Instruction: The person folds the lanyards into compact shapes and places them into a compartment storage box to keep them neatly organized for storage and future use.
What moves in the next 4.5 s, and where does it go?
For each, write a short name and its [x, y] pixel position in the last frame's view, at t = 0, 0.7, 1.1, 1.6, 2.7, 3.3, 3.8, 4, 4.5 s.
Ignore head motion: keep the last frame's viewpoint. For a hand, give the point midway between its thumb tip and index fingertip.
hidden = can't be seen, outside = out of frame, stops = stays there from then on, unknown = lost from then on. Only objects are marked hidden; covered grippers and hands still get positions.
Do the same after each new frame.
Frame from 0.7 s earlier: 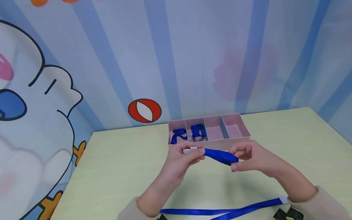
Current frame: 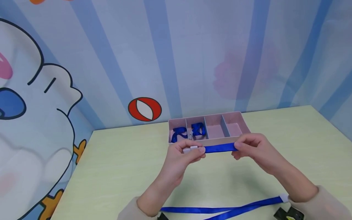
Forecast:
left hand: [201, 144] [201, 143] [205, 143] [207, 143] [211, 144] [214, 145] [209, 144] [208, 144] [206, 145]
right hand: [230, 144] [224, 138] [227, 140] [224, 142] [216, 143] [214, 145] [214, 146] [216, 146] [213, 147]

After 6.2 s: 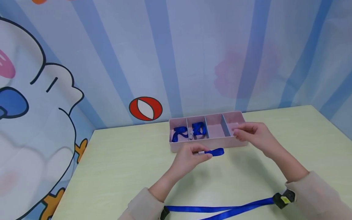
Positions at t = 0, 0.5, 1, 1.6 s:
blue lanyard with white clip: [213, 153] [211, 149] [209, 143] [211, 135]
left hand: [209, 150] [207, 147] [205, 141] [207, 134]
right hand: [229, 130] [240, 122] [240, 126] [240, 127]

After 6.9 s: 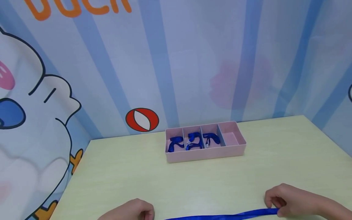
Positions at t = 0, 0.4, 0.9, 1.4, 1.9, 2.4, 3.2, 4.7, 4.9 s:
blue lanyard with white clip: [223, 217] [216, 214] [210, 182] [199, 176] [203, 170] [197, 163] [202, 159] [208, 161] [208, 163]
left hand: [153, 217] [151, 210] [142, 184] [128, 160] [134, 155] [127, 147] [138, 152] [141, 155] [142, 159]
right hand: [264, 204] [268, 201] [272, 174] [267, 176] [266, 172] unknown

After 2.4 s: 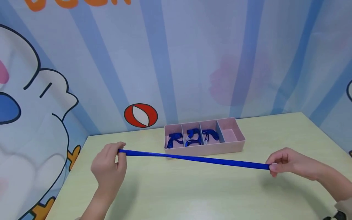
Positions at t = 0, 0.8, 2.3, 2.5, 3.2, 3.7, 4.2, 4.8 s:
blue lanyard with white clip: [197, 159] [201, 156] [207, 157] [207, 159] [212, 155] [208, 164] [207, 177] [209, 180]
left hand: [126, 143] [137, 148] [140, 151] [142, 155] [147, 153] [154, 148] [170, 147] [192, 149]

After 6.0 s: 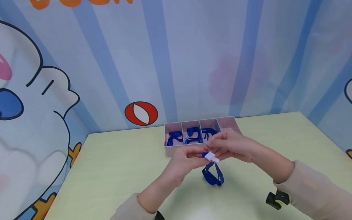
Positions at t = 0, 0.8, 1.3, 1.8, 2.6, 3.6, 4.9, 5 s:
blue lanyard with white clip: [212, 170] [207, 161] [203, 152] [205, 146] [215, 145] [211, 146] [207, 145] [207, 145]
left hand: [205, 151] [196, 144] [185, 135] [175, 133] [186, 145] [176, 143] stops
right hand: [204, 143] [205, 152] [209, 154] [223, 151] [238, 129] [235, 140] stops

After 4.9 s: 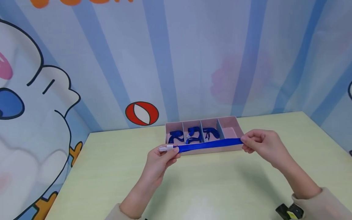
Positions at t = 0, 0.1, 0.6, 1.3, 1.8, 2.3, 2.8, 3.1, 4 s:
blue lanyard with white clip: [208, 145] [208, 145] [208, 147] [211, 155] [210, 156] [210, 158] [209, 156] [206, 155] [208, 157]
left hand: [176, 144] [177, 145] [180, 145] [190, 147] [198, 150] [205, 152] [205, 151] [204, 150] [200, 152]
right hand: [236, 138] [236, 138] [236, 141] [229, 145] [221, 147] [214, 152] [211, 149] [209, 150] [208, 155]

